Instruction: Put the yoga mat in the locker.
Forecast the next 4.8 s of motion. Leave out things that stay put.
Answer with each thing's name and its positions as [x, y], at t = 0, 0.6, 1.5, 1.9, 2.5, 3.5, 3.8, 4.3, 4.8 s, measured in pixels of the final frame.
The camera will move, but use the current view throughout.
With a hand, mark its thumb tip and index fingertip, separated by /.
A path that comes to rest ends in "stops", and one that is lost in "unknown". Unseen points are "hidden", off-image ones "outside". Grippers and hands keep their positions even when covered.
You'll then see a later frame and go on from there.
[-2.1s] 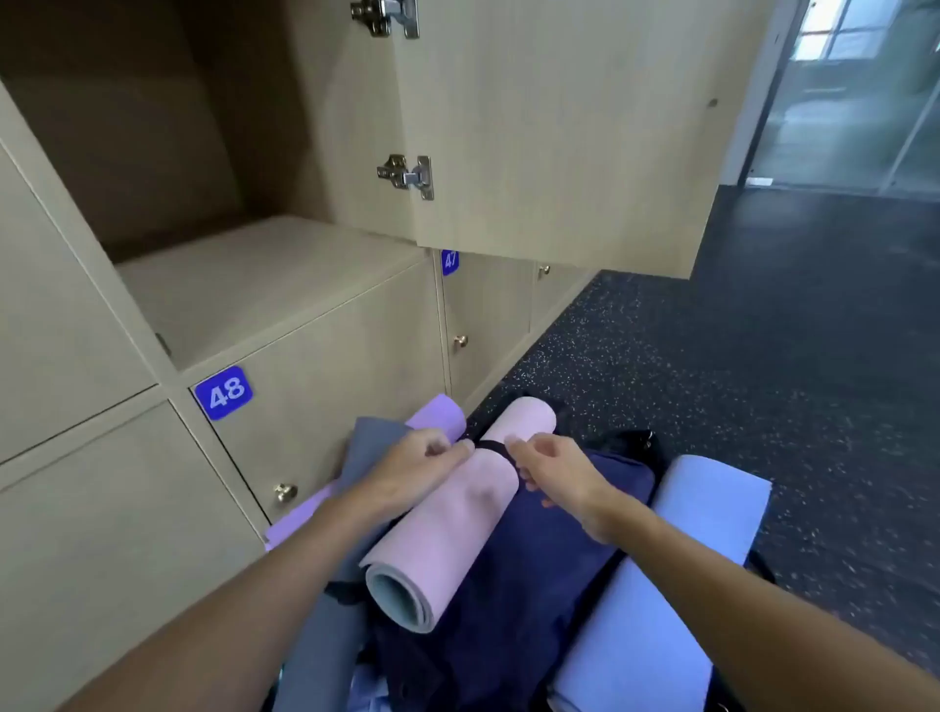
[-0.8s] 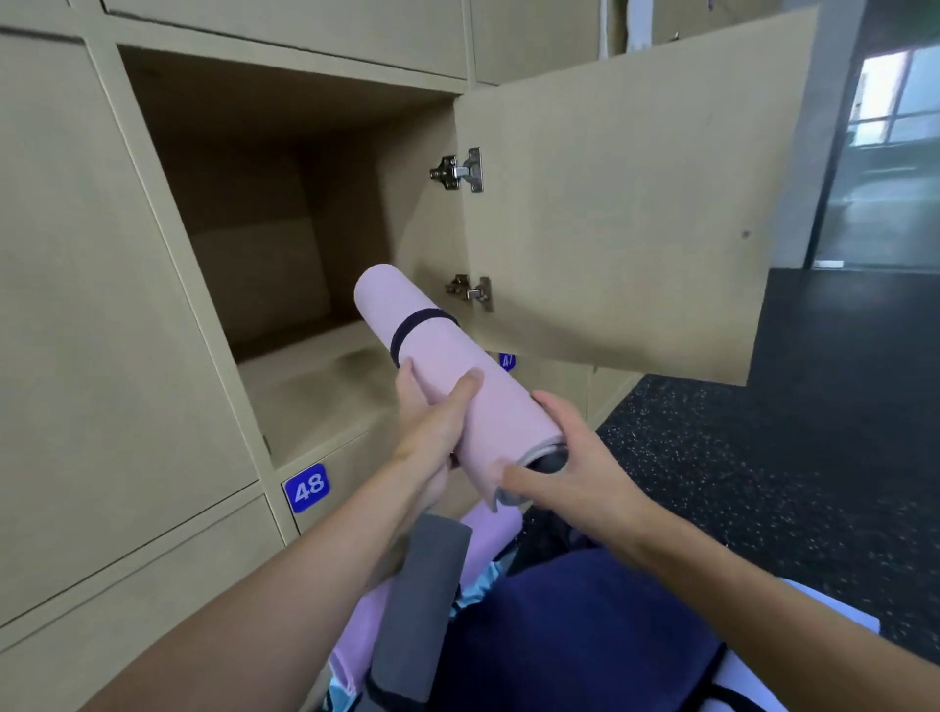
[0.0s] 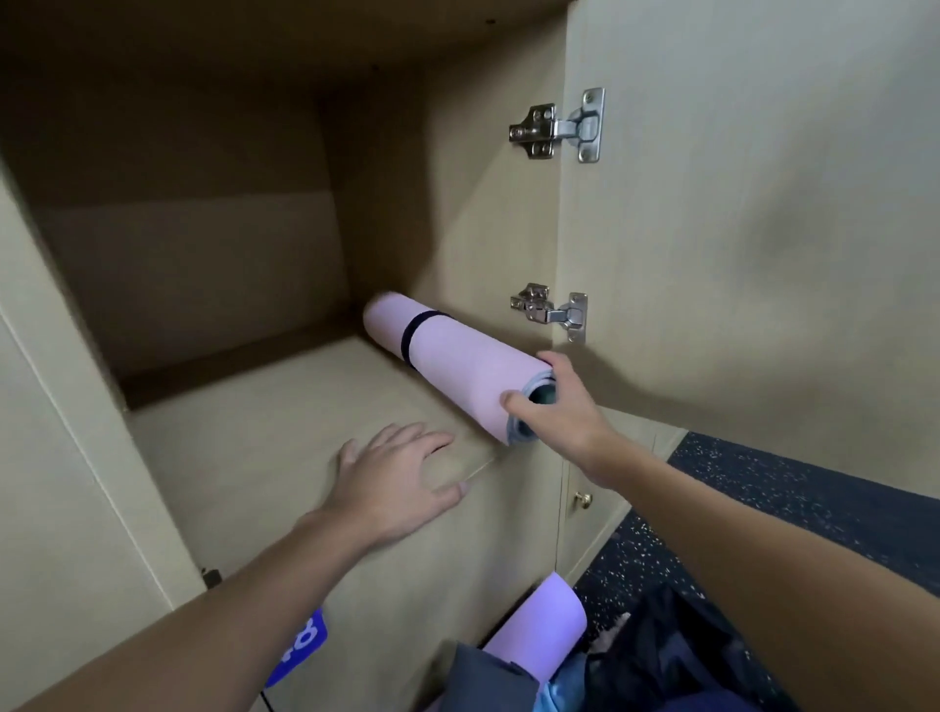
pink rolled yoga mat: [452, 357] [417, 330] [391, 319] [389, 320] [409, 317] stops
dark gray rolled yoga mat: [485, 684] [485, 684] [485, 684] [485, 684] [485, 684] [491, 655] [540, 553] [459, 454] [417, 406]
left hand: [469, 475]/[454, 427] [465, 468]/[450, 422] [467, 464]/[453, 418] [466, 466]/[452, 420] [476, 544]/[478, 510] [528, 641]/[445, 475] [560, 611]/[444, 426] [483, 499]/[380, 395] [461, 443]/[419, 384]
right hand: [504, 393]/[534, 352] [467, 386]/[480, 328] [432, 364]/[444, 314] [434, 364]/[444, 316] [492, 565]/[509, 531] [521, 688]/[580, 516] outside/[576, 516] [500, 646]/[520, 513] [462, 490]/[479, 430]

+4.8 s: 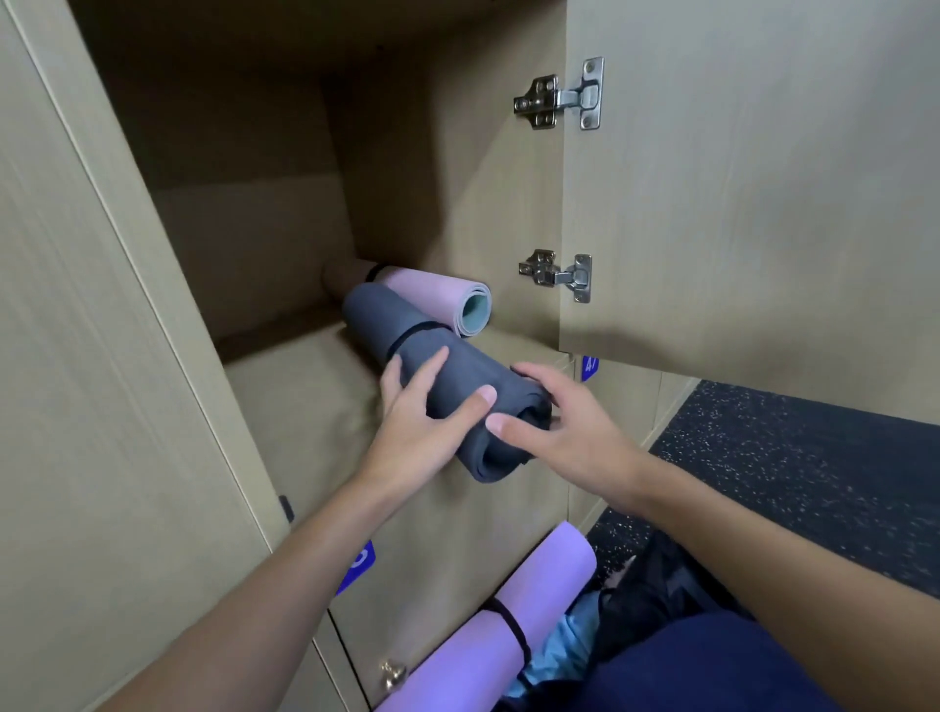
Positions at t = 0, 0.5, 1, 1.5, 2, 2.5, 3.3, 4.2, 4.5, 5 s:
dark gray rolled yoga mat: [438, 367] [422, 347] [392, 324] [379, 308] [368, 306] [378, 300] stops
purple rolled yoga mat: [492, 643] [492, 643] [492, 643] [492, 643] [492, 643] [492, 643] [502, 661] [546, 562] [508, 416] [412, 353]
left hand: [486, 388]/[443, 341] [477, 383]/[439, 331] [453, 339]/[419, 314] [434, 334]/[411, 298] [423, 330]/[407, 292] [483, 424]/[462, 381] [441, 535]/[419, 436] [539, 615]/[498, 509] [502, 525]/[454, 426] [466, 413]/[408, 354]
right hand: [490, 425]/[502, 374] [487, 430]/[485, 357] [489, 419]/[480, 358] [495, 417]/[476, 356] [498, 422]/[477, 360] [497, 415]/[501, 357] outside/[458, 644] [563, 604]/[513, 522] [537, 530]/[559, 398] [488, 489]/[458, 393]

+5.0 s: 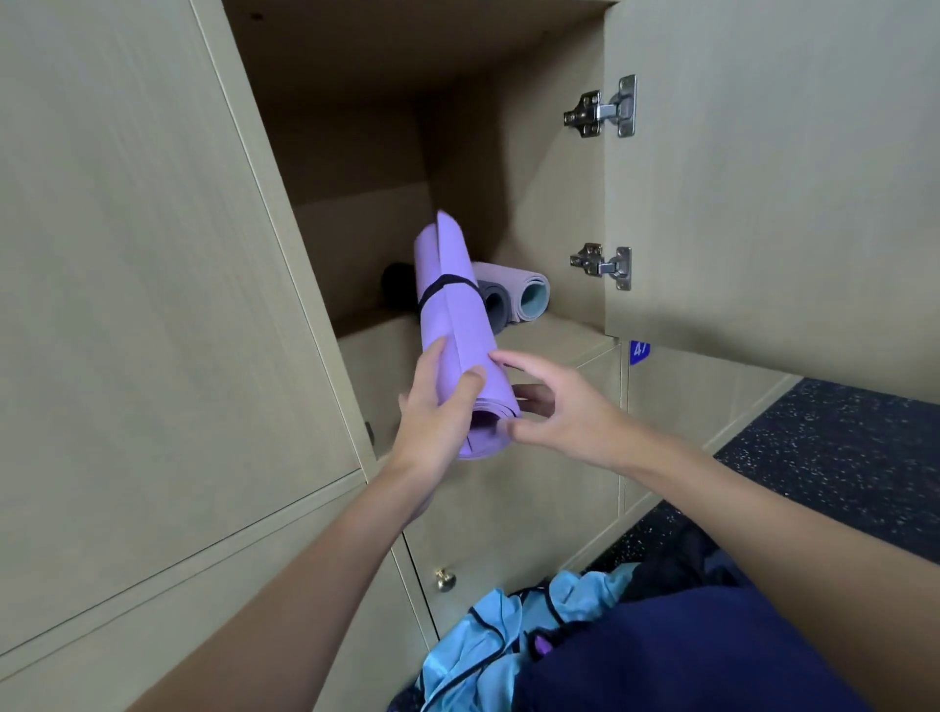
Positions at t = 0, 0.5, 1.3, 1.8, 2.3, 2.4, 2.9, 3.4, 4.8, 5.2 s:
purple rolled yoga mat: [458, 326] [446, 335] [444, 313] [427, 305] [416, 305] [416, 307] [426, 310] stops
light blue rolled yoga mat: outside outside outside outside outside outside outside outside outside [610, 400]
left hand: [483, 364]/[451, 325] [481, 394]/[454, 331] [483, 370]/[467, 311] [450, 359]/[448, 311] [444, 356]/[433, 309] [452, 363]/[438, 311] [581, 491]/[570, 468] outside [841, 590]/[668, 455] [581, 402]/[500, 348]
right hand: [504, 426]/[486, 354] [499, 413]/[495, 367] [516, 398]/[513, 347] [516, 399]/[514, 348] [516, 397]/[514, 347] [516, 397]/[515, 348] [613, 542]/[606, 474] outside outside/[885, 520] [634, 467]/[642, 384]

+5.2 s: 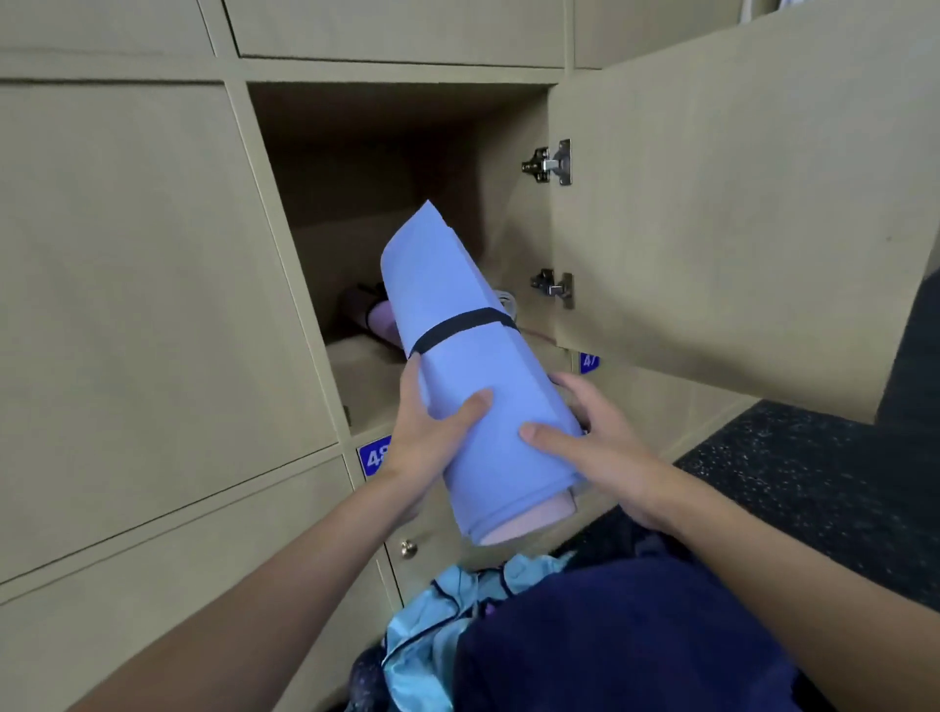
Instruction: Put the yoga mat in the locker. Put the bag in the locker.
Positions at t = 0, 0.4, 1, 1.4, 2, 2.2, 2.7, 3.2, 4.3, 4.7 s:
light blue rolled yoga mat: [470, 367] [420, 354] [388, 348] [388, 343] [384, 334] [373, 330] [359, 328] [367, 352] stops
navy blue duffel bag: [624, 639] [624, 639] [624, 639] [624, 639] [624, 639] [624, 639] [624, 639] [624, 639] [577, 699] [569, 677]
left hand: [489, 383]/[439, 345] [430, 372]/[401, 342] [416, 381]/[415, 349] [391, 366]/[397, 341] [407, 342]/[389, 330] [395, 340]/[379, 328] [381, 339]/[362, 327] [471, 403]/[468, 389] [690, 702]/[662, 607] [602, 624]/[615, 557]
right hand: [521, 429]/[539, 374] [465, 385]/[467, 341] [448, 370]/[449, 357] [450, 396]/[455, 372] [448, 395]/[448, 369] [445, 396]/[449, 368] [453, 396]/[447, 370] [480, 419]/[482, 389] [706, 634]/[757, 605] [660, 561]/[682, 526]

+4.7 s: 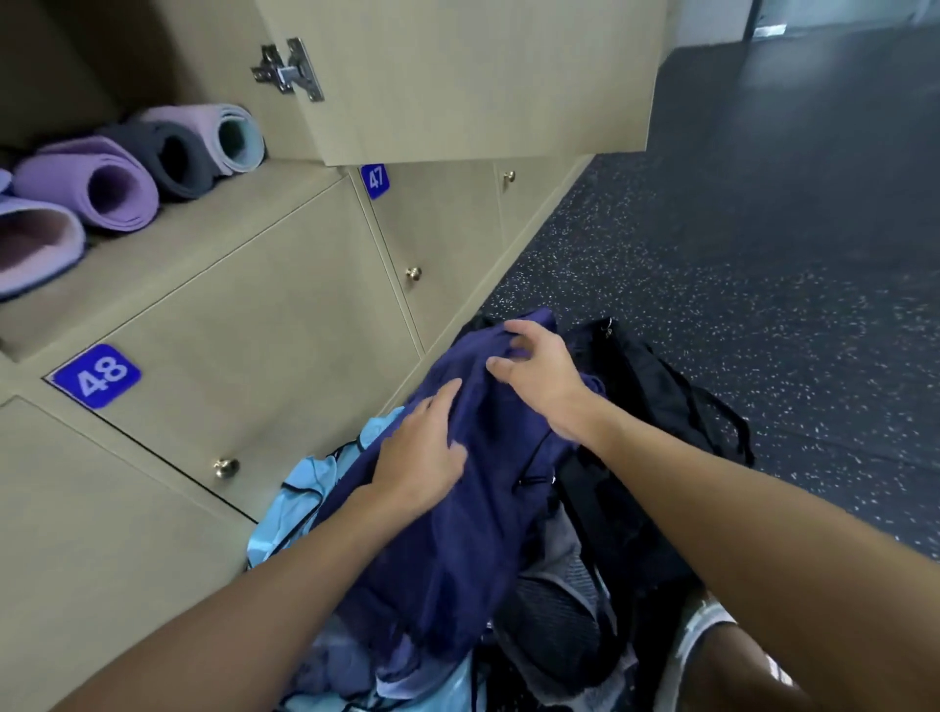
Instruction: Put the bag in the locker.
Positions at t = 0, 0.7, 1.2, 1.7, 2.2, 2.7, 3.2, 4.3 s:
navy blue duffel bag: [448, 499] [479, 493] [489, 475] [397, 505] [409, 504] [425, 499] [411, 475] [344, 476]
left hand: [453, 443]/[451, 376] [499, 429]/[482, 387] [469, 390]/[460, 406] [453, 353]/[377, 282] [413, 437]/[372, 363] [442, 437]/[414, 371] [437, 348]/[391, 308] [322, 310]/[269, 269]
right hand: [492, 361]/[506, 321] [548, 414]/[595, 378] [573, 374]/[598, 334] [438, 286]/[448, 233] [446, 361]/[461, 320] [475, 376]/[510, 348] [416, 342]/[411, 328] [344, 412]/[368, 371]

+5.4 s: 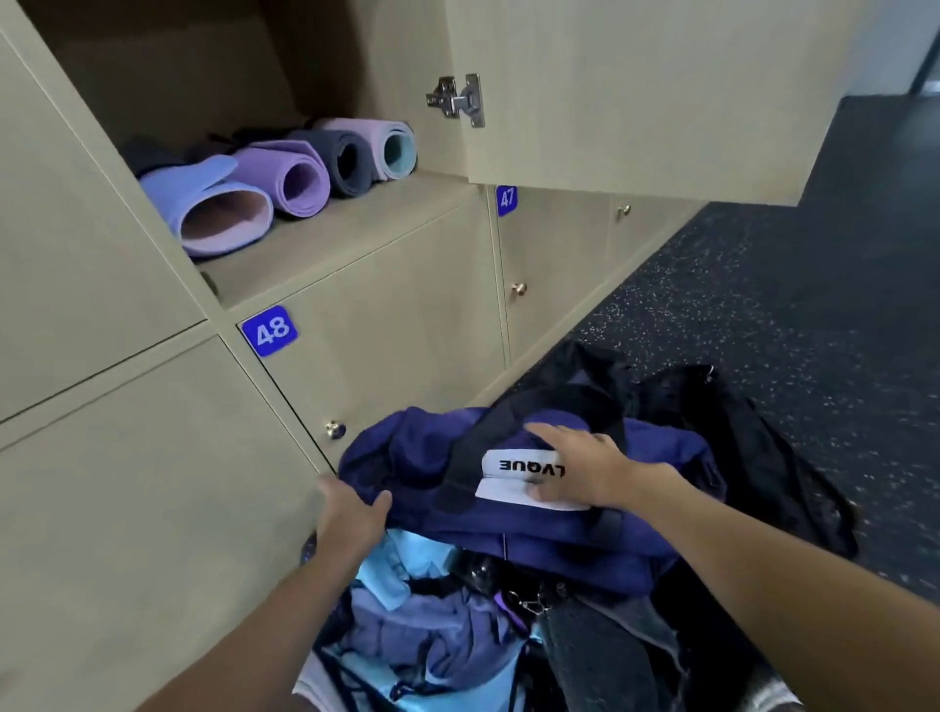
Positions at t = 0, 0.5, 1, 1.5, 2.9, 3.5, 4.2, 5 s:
navy blue duffel bag: [521, 492] [535, 494] [532, 474] [535, 468] [542, 450] [545, 451] [537, 400] [487, 193]
left hand: [393, 493]/[355, 489] [458, 535]/[478, 438] [470, 476]/[487, 450] [485, 526]/[508, 425] [533, 459]/[520, 401] [534, 445]/[516, 415] [506, 381]/[504, 357] [406, 110]/[386, 57]
right hand: [526, 484]/[527, 419] [562, 462]/[546, 451] [527, 583]/[529, 474] [545, 501]/[545, 447] [556, 461]/[587, 393] [561, 463]/[581, 429] [553, 407]/[552, 371] [476, 137]/[448, 44]

